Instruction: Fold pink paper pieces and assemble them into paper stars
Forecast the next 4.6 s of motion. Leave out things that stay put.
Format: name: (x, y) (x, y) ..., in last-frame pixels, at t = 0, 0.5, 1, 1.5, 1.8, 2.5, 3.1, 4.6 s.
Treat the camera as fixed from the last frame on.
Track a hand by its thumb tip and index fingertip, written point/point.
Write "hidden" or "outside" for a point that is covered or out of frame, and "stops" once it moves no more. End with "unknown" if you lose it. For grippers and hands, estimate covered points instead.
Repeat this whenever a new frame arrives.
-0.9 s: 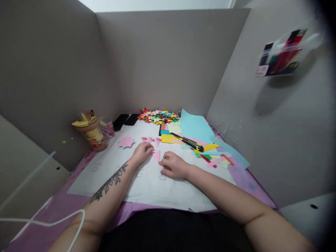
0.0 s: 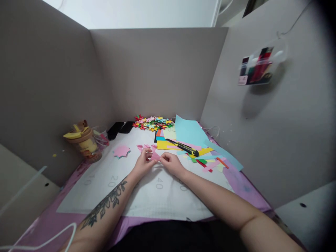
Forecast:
left hand: (156, 160)/(153, 153) (154, 155)/(149, 150) (155, 160)/(153, 155) (154, 159)/(153, 161) (152, 161)/(155, 163) (155, 161)/(154, 157) stops

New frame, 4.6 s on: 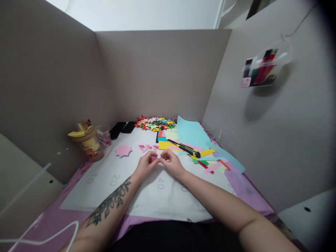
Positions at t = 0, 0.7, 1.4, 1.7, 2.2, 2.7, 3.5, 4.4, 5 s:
left hand: (158, 160)/(157, 157) (155, 157)/(154, 154) (154, 156)/(151, 152) (158, 160)/(155, 153) (154, 156)/(150, 150) (157, 159)/(154, 152) (159, 158)/(155, 152) (158, 158)/(155, 154) (157, 158)/(159, 157)
right hand: (161, 159)/(162, 157) (162, 158)/(163, 156) (164, 157)/(165, 153) (161, 159)/(162, 156) (165, 155)/(168, 152) (159, 162)/(158, 157) (161, 158)/(163, 154) (163, 158)/(163, 156) (161, 158)/(165, 154)

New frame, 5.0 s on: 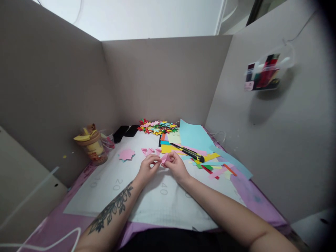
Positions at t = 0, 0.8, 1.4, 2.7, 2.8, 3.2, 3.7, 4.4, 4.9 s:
folded pink paper piece: (164, 159) (166, 159) (168, 160) (158, 156) (158, 156) (155, 163) (154, 161) (156, 156) (155, 156)
left hand: (160, 162)/(162, 162) (160, 162)/(158, 162) (160, 164)/(157, 160) (155, 160)/(153, 161) (155, 161)/(153, 158) (154, 161)/(152, 156) (154, 162)/(151, 158) (151, 163)/(154, 158) (152, 161)/(154, 161)
right hand: (165, 162)/(168, 158) (163, 163)/(167, 156) (166, 160)/(171, 154) (153, 158)/(154, 160) (154, 161)/(154, 162) (155, 163)/(158, 166) (158, 161)/(155, 162) (159, 159)/(158, 158) (157, 159)/(157, 158)

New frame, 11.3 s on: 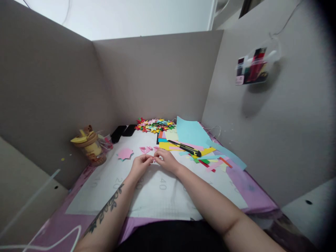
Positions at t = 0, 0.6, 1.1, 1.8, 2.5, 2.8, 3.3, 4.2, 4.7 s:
folded pink paper piece: (154, 160) (154, 158) (153, 156) (154, 157) (152, 156) (154, 157) (153, 163) (161, 157) (156, 152)
left hand: (153, 159)/(154, 160) (153, 157)/(153, 159) (153, 157)/(153, 158) (153, 158)/(152, 158) (148, 155)/(149, 159) (152, 157)/(151, 162) (151, 158)/(150, 159) (142, 153)/(141, 152) (125, 151)/(124, 150)
right hand: (155, 158)/(154, 160) (158, 157)/(154, 159) (155, 157)/(155, 159) (156, 156)/(156, 159) (157, 153)/(158, 157) (154, 156)/(155, 156) (154, 160)/(155, 156) (165, 157)/(162, 157) (157, 162)/(162, 159)

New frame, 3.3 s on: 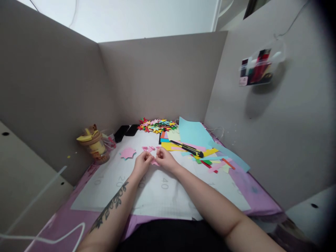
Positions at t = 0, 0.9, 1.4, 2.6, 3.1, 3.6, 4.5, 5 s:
folded pink paper piece: (155, 162) (163, 157) (158, 152) hidden hidden hidden hidden hidden
pink paper square: (128, 153) (128, 153) (129, 153) (151, 159) stops
left hand: (153, 157)/(152, 159) (145, 152)/(144, 152) (128, 150)/(127, 149) (148, 157)/(147, 159) (148, 158)/(145, 152) (149, 156)/(148, 154) (152, 162)/(152, 158) (152, 162)/(153, 159)
right hand: (157, 159)/(158, 156) (167, 157)/(164, 157) (159, 162)/(164, 159) (156, 158)/(156, 152) (159, 160)/(152, 158) (157, 155)/(159, 157) stops

